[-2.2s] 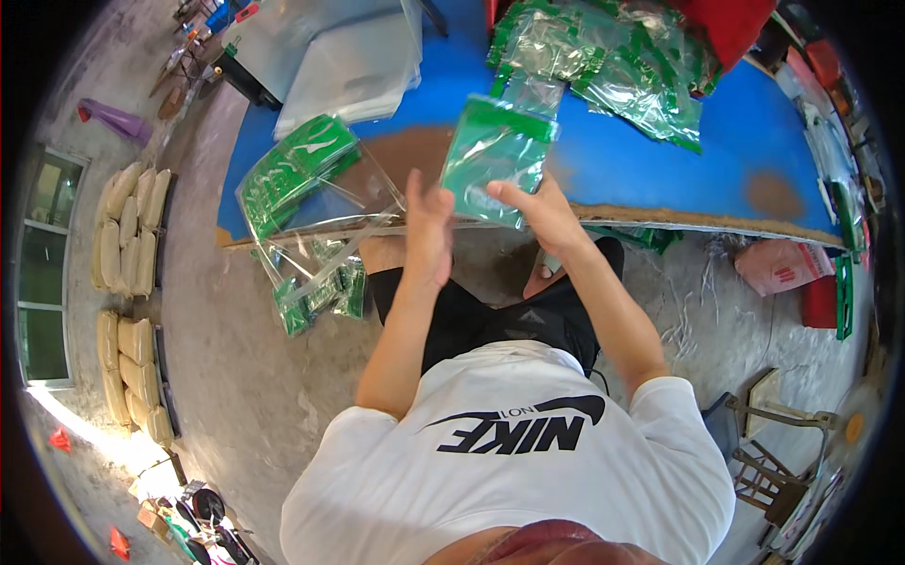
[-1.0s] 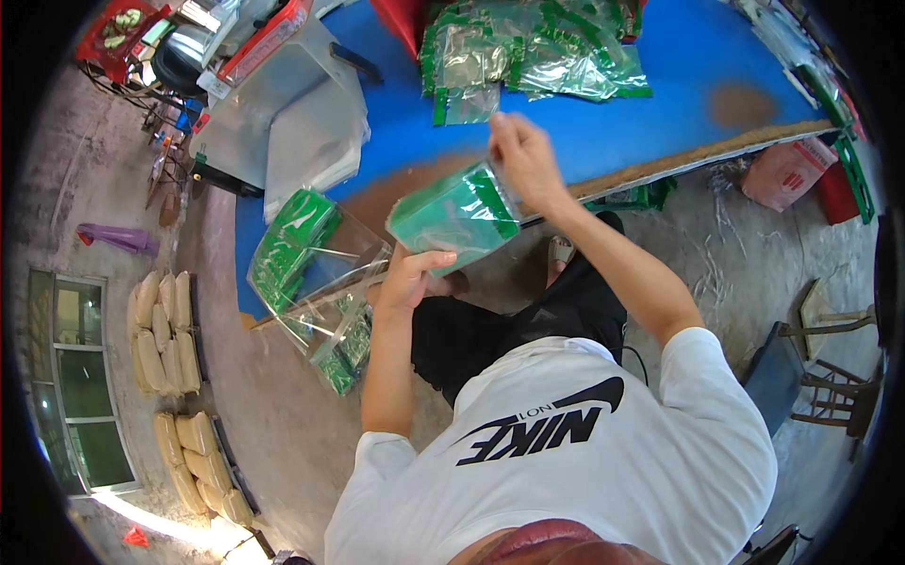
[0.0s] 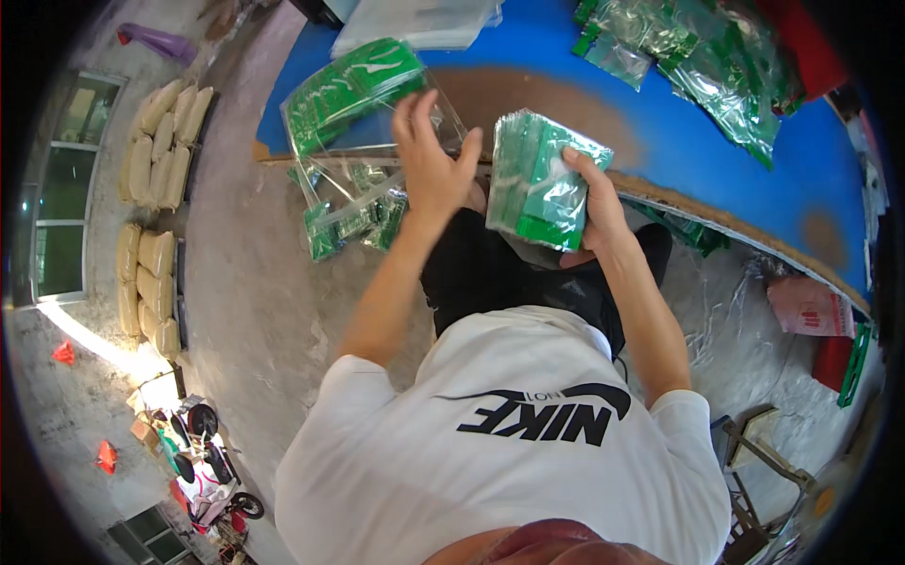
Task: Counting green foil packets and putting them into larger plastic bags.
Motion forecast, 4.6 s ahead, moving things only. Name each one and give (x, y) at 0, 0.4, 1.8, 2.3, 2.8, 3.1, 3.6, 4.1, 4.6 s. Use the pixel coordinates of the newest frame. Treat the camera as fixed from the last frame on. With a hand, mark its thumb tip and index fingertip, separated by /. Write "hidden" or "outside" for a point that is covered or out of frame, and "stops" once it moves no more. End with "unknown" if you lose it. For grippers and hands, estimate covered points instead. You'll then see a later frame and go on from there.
stack of green foil packets: (543, 178) (422, 192) (520, 115) (494, 107) hidden hidden hidden hidden hidden
large clear plastic bag of green packets: (365, 127) (361, 113) (507, 125) (523, 112) (546, 133) (537, 138) (546, 132) stops
left hand: (467, 131)/(439, 95) (364, 118)/(361, 112) (445, 80)/(433, 65) (457, 96)/(448, 70) (477, 120)/(455, 86) (505, 92)/(499, 64) (498, 97)/(497, 67) (500, 116)/(496, 80) (503, 106)/(496, 76)
right hand: (559, 157)/(546, 155) (418, 157)/(415, 154) (550, 77)/(523, 79) (514, 89)/(484, 80) (565, 134)/(550, 162) (566, 88)/(575, 112) (571, 71)/(575, 83) (594, 110)/(586, 125) (556, 98)/(587, 85)

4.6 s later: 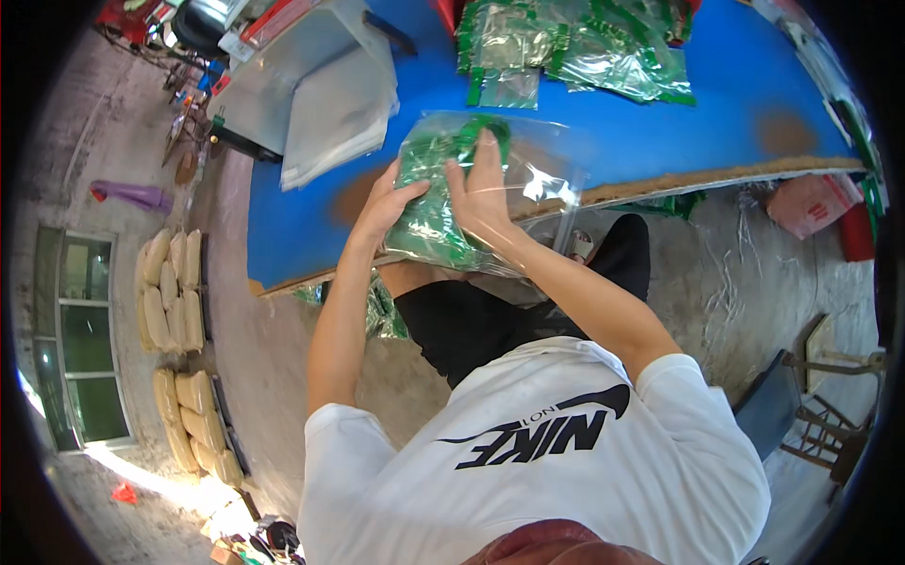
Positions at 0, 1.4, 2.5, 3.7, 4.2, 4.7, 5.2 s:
large clear plastic bag of green packets: (470, 191) (444, 196) (326, 222) stops
stack of green foil packets: hidden hidden (468, 217) (442, 237) (438, 254) (461, 230) (474, 232)
left hand: (424, 184)/(413, 157) (473, 190)/(452, 138) (486, 239)/(498, 233) (459, 252)/(453, 237) (447, 271)/(447, 258) (474, 257)/(473, 243) (489, 258)/(490, 243)
right hand: (461, 158)/(485, 130) (536, 155)/(534, 132) (519, 230)/(505, 212) (479, 153)/(484, 116) (484, 185)/(477, 164) (536, 181)/(535, 158) (545, 189)/(540, 158)

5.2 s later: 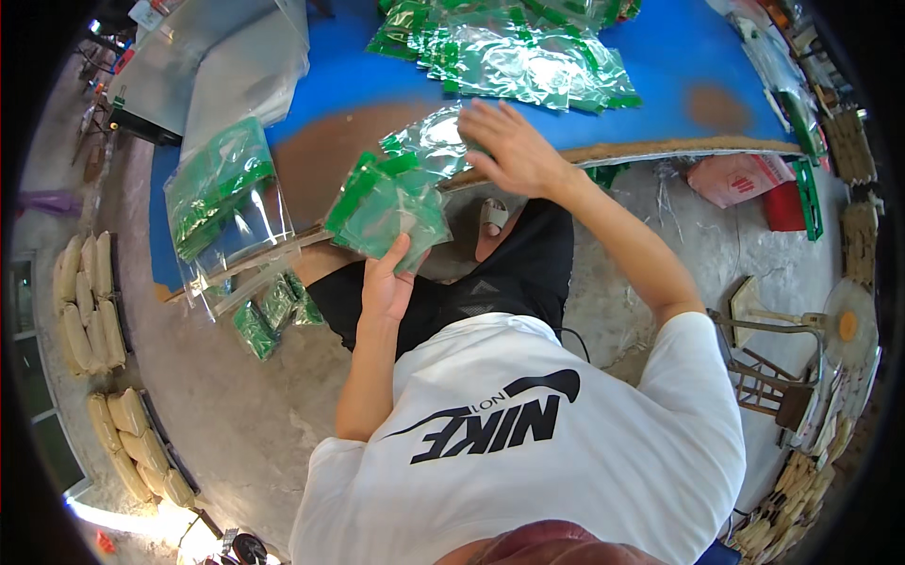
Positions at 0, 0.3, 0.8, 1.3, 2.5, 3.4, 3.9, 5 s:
stack of green foil packets: (387, 210) (389, 205) (397, 202) (405, 202) (360, 235) (346, 239) (357, 259) (350, 237)
left hand: (406, 237)/(405, 220) (404, 232)/(404, 214) (406, 231)/(406, 214) (412, 232)/(414, 215) (357, 265)/(366, 241) (361, 267)/(354, 242) (367, 294)/(350, 257) (361, 274)/(367, 241)
right hand: (467, 159)/(462, 126) (461, 149)/(459, 124) (503, 121)/(509, 95) (502, 105)/(515, 77) (435, 171)/(407, 159) (394, 191)/(396, 168) (435, 193)/(421, 176) (394, 155)/(402, 115)

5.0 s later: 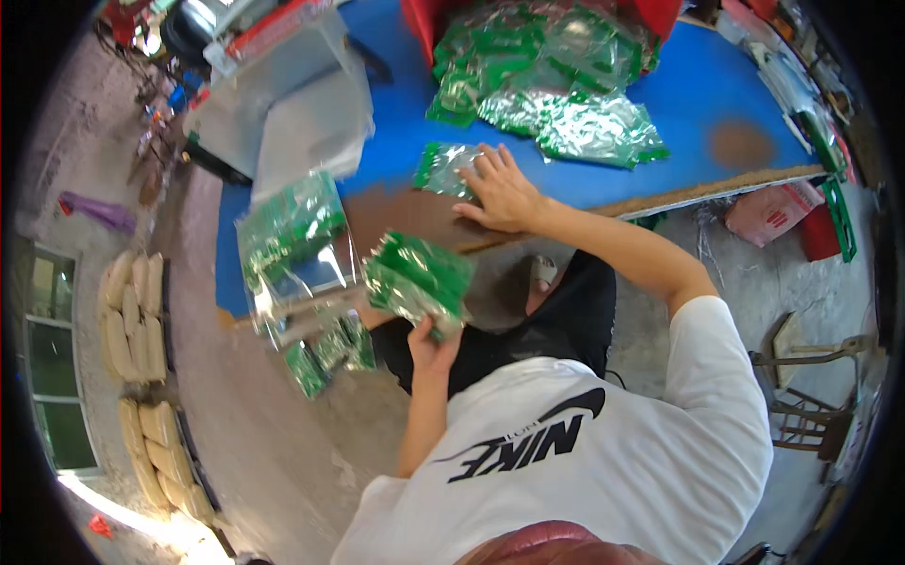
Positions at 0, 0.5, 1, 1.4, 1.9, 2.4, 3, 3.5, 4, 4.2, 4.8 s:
stack of green foil packets: (417, 281) (413, 290) (401, 291) (390, 289) (436, 266) (461, 267) (455, 250) (446, 189) (428, 184) (424, 195) (436, 199)
left hand: (425, 315)/(432, 287) (420, 323)/(415, 298) (418, 335)/(397, 294) (394, 339)/(390, 306) (431, 300)/(439, 279) (467, 297)/(465, 277) (470, 274)/(463, 255) (453, 237)/(413, 182) (451, 225)/(392, 160) (451, 219)/(385, 161) (457, 240)/(445, 211)
right hand: (460, 210)/(467, 173) (447, 187)/(452, 137) (483, 194)/(479, 182) (426, 223)/(435, 199) (482, 274)/(462, 273) (587, 135)/(603, 111) (502, 206)/(510, 199) (475, 231)/(468, 149) (450, 227)/(451, 159) (449, 230)/(449, 163) (461, 245)/(463, 193)

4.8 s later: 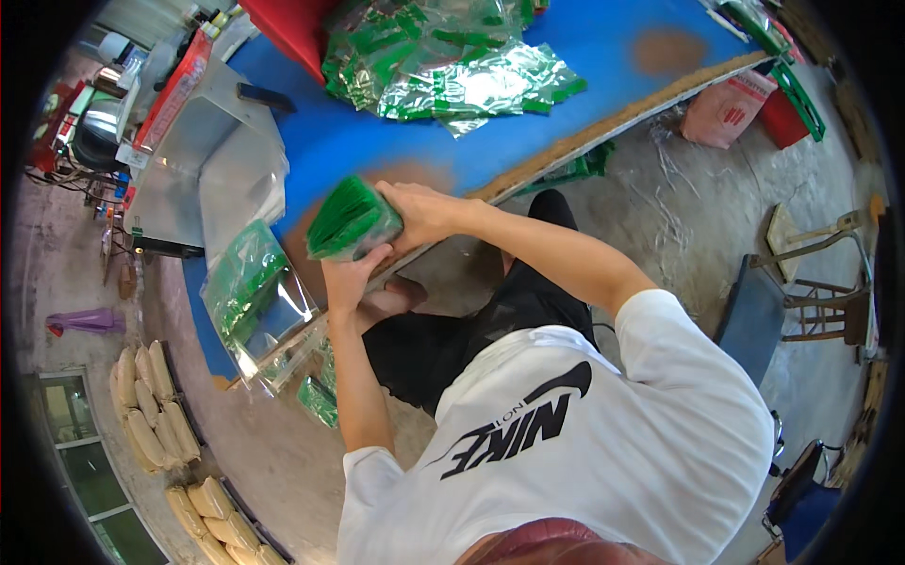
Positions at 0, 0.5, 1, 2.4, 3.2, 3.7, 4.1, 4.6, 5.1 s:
stack of green foil packets: (352, 219) (365, 289) (373, 291) (381, 277) (364, 287) (369, 291) (374, 287) (319, 236) (345, 227)
left hand: (386, 249)/(367, 226) (367, 318)/(373, 289) (380, 316)/(381, 291) (386, 327)/(391, 292) (376, 330)/(380, 294) (375, 342)/(380, 308) (382, 335)/(383, 301) (358, 262)/(325, 238) (368, 243)/(307, 212)
right hand: (390, 253)/(375, 203) (468, 112)/(491, 70) (401, 193)/(386, 145) (439, 190)/(433, 147) (411, 261)/(387, 244) (481, 168)/(463, 159) (442, 25)/(452, 33) (368, 221)/(352, 147) (375, 245)/(352, 183)

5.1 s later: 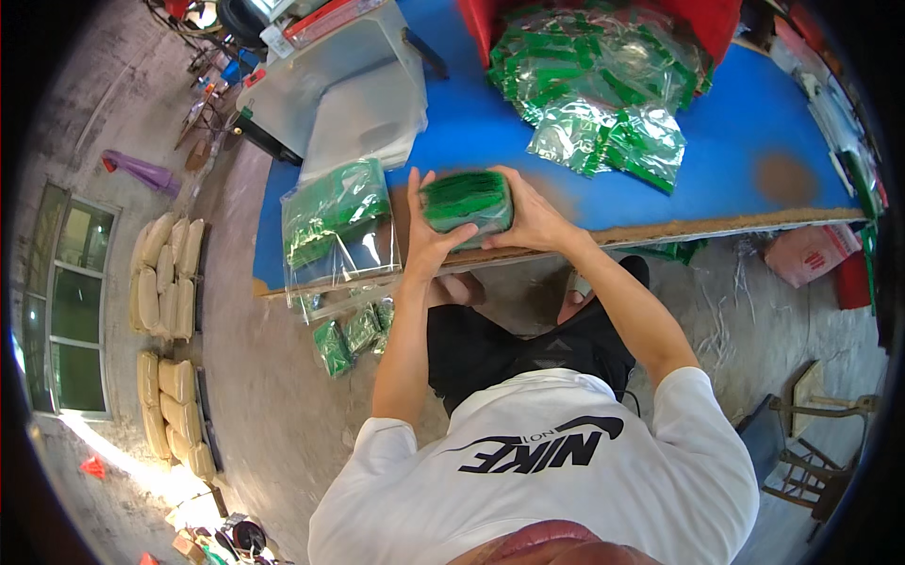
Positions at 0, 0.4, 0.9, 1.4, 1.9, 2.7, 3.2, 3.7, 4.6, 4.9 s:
large clear plastic bag of green packets: (341, 229) (341, 229) (341, 229) (341, 229) (341, 229) (338, 236) (359, 213) (382, 225) (416, 210) (432, 207)
stack of green foil packets: (467, 205) (461, 185) (484, 201) (462, 257) (460, 215) (475, 192) (410, 276) (403, 194) (411, 200) (421, 202)
left hand: (482, 230)/(435, 173) (483, 232)/(437, 171) (497, 244)/(476, 198) (457, 290)/(458, 236) (443, 236)/(462, 213) (333, 282)/(319, 254) (340, 227)/(335, 223) (386, 195)/(381, 191) (348, 210)/(366, 194) (356, 199)/(383, 184)
right hand: (486, 235)/(491, 170) (482, 234)/(486, 169) (493, 250)/(498, 185) (507, 245)/(454, 277) (462, 264)/(530, 177) (491, 219)/(510, 163) (423, 266)/(411, 239) (390, 194)/(394, 179) (412, 185)/(449, 168) (430, 192)/(459, 161)

